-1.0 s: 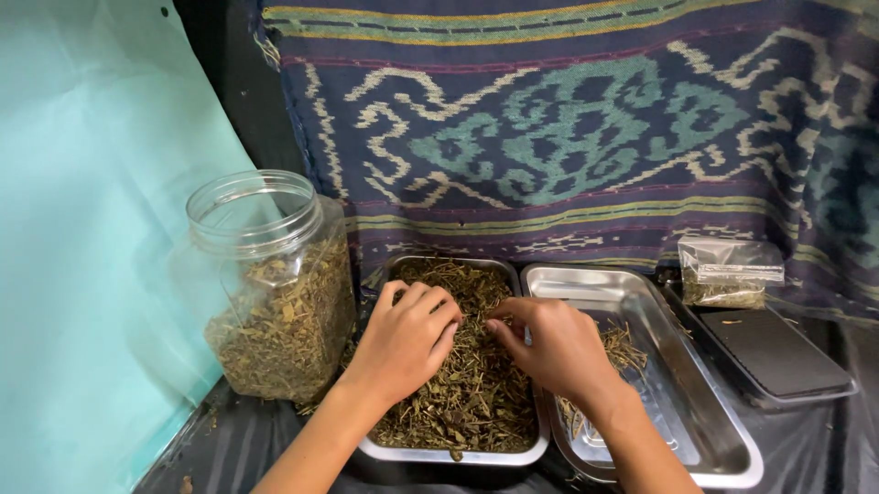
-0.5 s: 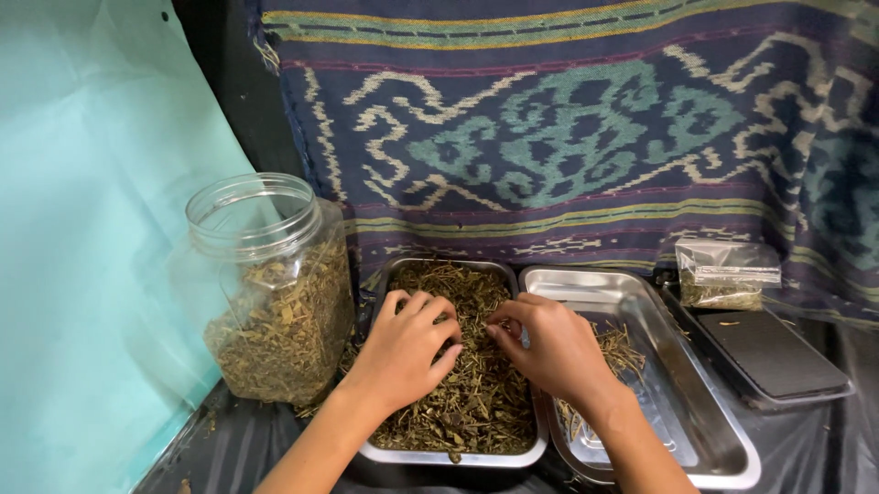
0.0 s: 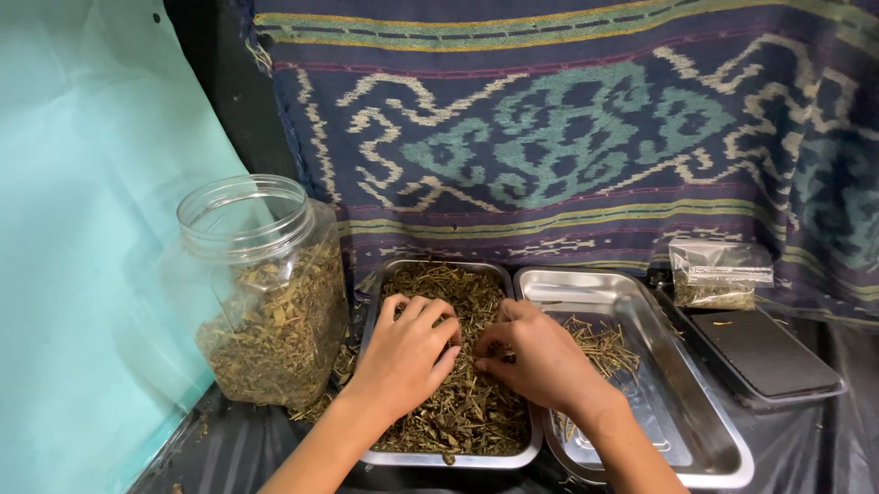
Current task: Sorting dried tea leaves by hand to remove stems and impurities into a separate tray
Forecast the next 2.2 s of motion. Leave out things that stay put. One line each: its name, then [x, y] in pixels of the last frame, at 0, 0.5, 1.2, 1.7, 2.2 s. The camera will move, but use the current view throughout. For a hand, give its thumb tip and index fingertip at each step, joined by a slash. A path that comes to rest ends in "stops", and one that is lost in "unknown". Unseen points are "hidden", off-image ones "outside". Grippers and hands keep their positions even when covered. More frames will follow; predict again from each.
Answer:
small dried tea stem: hidden [476, 337] [471, 331] [467, 339] [514, 310]
left hand: [457, 347]/[453, 337] [473, 361]/[470, 328] [459, 332]/[462, 329] [465, 345]/[463, 333] [456, 339]/[458, 330]
right hand: [478, 366]/[479, 354] [480, 345]/[481, 337] [483, 348]/[478, 337] [468, 344]/[476, 340] [518, 314]/[520, 311]

